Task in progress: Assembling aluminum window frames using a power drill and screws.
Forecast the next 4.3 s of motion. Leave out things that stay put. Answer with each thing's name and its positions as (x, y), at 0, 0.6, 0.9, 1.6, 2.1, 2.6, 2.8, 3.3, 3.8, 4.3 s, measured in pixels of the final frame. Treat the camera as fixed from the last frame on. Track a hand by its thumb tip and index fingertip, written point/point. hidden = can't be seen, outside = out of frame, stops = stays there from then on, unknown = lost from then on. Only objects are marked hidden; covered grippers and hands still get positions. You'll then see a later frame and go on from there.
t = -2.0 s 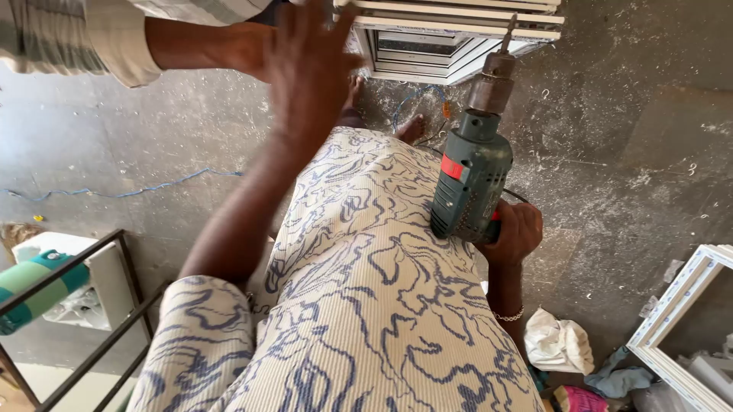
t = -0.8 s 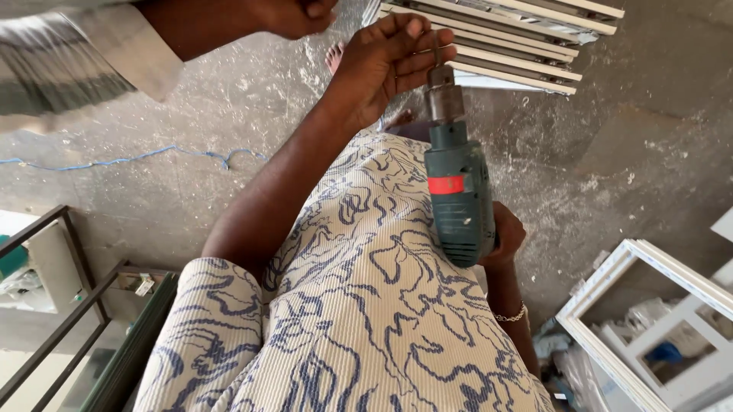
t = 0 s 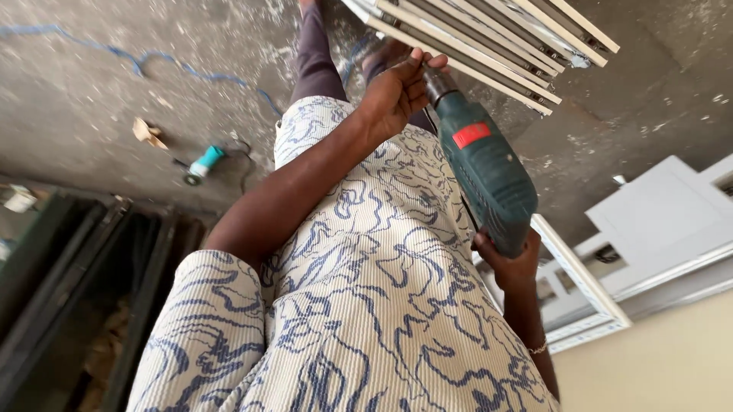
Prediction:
green corded power drill: (486, 160) (493, 127) (485, 111) (497, 103) (487, 97) (484, 99) (485, 92) (489, 90) (485, 90) (482, 85)
left hand: (415, 52)/(432, 57) (414, 50)/(431, 43) (410, 54)/(428, 49) (414, 61)/(427, 56) (414, 78)/(420, 73) (440, 68)/(423, 68) (440, 71)/(427, 70) (444, 69)/(428, 64) stops
right hand: (477, 238)/(485, 230) (487, 208)/(490, 186) (487, 194)/(489, 173) (506, 183)/(507, 162) (501, 179)/(504, 163) (498, 185)/(501, 173) (496, 178)/(500, 160) (503, 177)/(508, 162) (508, 173)/(510, 159) (509, 172)/(520, 166)

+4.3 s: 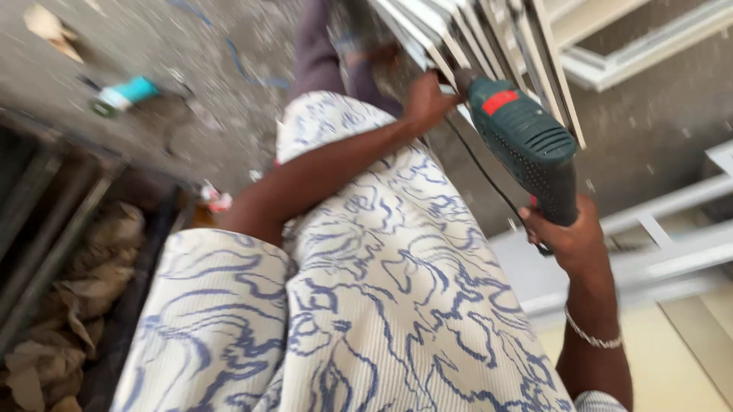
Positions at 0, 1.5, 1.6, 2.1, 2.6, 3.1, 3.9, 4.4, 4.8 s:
green corded power drill: (521, 132) (530, 168) (530, 167) (521, 162) (538, 177) (561, 195) (552, 278) (538, 311) (542, 293)
small metal screw: hidden hidden hidden hidden hidden hidden hidden (662, 226) (612, 209)
left hand: (469, 94)/(450, 80) outside outside outside outside unknown
right hand: (522, 215)/(531, 211) (500, 237)/(508, 204) (497, 236)/(506, 204) (492, 228)/(499, 199) (500, 239)/(502, 238) (513, 254)/(513, 249) (503, 335)/(502, 318) (500, 354)/(484, 341) (513, 342)/(502, 323)

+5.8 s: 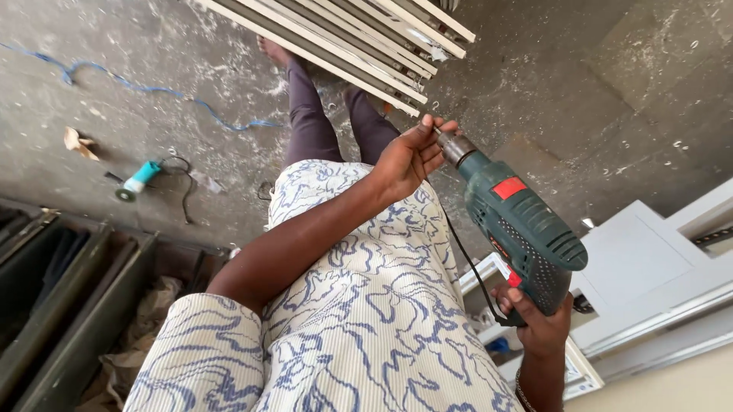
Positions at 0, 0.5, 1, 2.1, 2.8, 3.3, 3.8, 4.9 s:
green corded power drill: (519, 223) (509, 201) (497, 179) (510, 182) (503, 173) (523, 189) (548, 167) (531, 177)
white aluminum window frame: (315, 48) (315, 48) (315, 48) (315, 48) (353, 83) (359, 105) (292, 148) (340, 70)
left hand: (425, 118)/(441, 122) (420, 119)/(438, 116) (422, 123)/(439, 115) (409, 96)/(403, 95) (416, 100)/(410, 96) (369, 80)/(363, 80) (294, 124)/(290, 123) (128, 203)/(123, 197)
right hand: (516, 291)/(518, 271) (511, 273)/(518, 266) (505, 254)/(515, 249) (517, 246)/(518, 242) (527, 235)/(533, 230) (531, 270)/(543, 256) (553, 258)/(582, 211) (532, 263)/(547, 237)

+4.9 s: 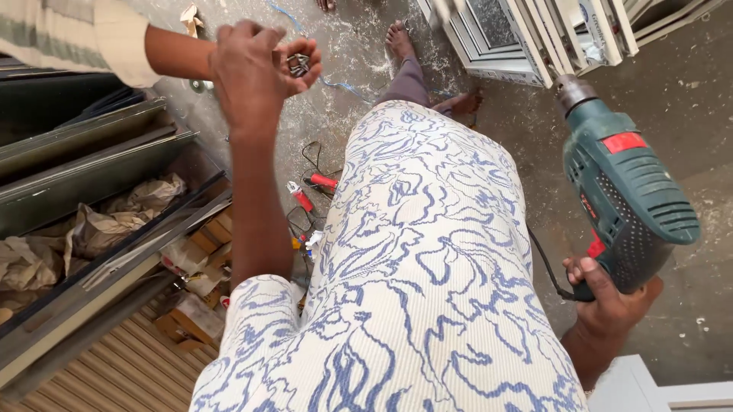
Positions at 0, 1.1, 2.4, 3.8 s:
green corded power drill: (625, 183) (606, 182) (547, 169) (670, 54)
small metal screw: hidden hidden (466, 41) (575, 0)
left hand: (292, 41)/(292, 34) (331, 32)/(338, 36) (459, 34)/(469, 37) (567, 5)/(582, 4)
right hand: (588, 258)/(610, 244) (575, 250)/(583, 242) (529, 236)/(551, 214) (643, 126)/(653, 121)

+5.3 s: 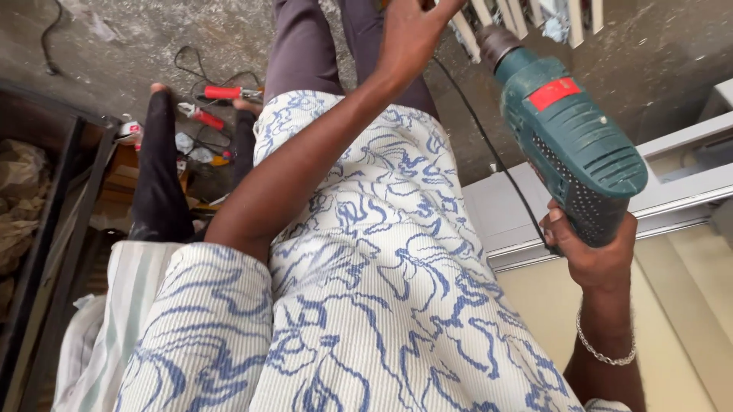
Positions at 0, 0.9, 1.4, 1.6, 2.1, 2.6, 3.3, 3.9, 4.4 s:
green corded power drill: (567, 135) (532, 123) (559, 170) (575, 194) (578, 221) (603, 190) (606, 90) (611, 71) (607, 83)
small metal screw: hidden hidden hidden (488, 47) (551, 69) (536, 24) outside hidden hidden
left hand: outside/(442, 3) (455, 12)/(437, 11) (429, 33)/(442, 16) (477, 40)/(489, 35) (555, 54)/(558, 50) (532, 10)/(544, 15) outside outside outside
right hand: (552, 210)/(556, 202) (542, 200)/(548, 197) (541, 245)/(552, 219) (550, 268)/(574, 229) (534, 282)/(574, 253) (565, 267)/(593, 236) (583, 194)/(588, 193) (593, 177)/(598, 180) (597, 176)/(599, 162)

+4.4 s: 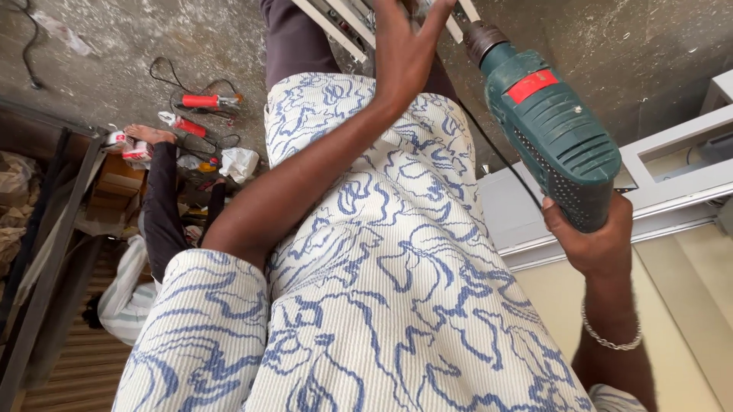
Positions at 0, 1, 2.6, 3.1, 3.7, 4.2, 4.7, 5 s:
green corded power drill: (550, 128) (547, 105) (628, 178) (453, 198) (366, 203) (280, 130) (274, 121) (260, 117)
left hand: (444, 1)/(417, 9) outside unknown
right hand: (546, 203)/(548, 191) (555, 187)/(562, 181) (560, 233)/(577, 205) (406, 231)/(417, 208) (295, 238)/(305, 238) (234, 165)/(236, 162) (235, 145)/(243, 128) (223, 144)/(232, 126)

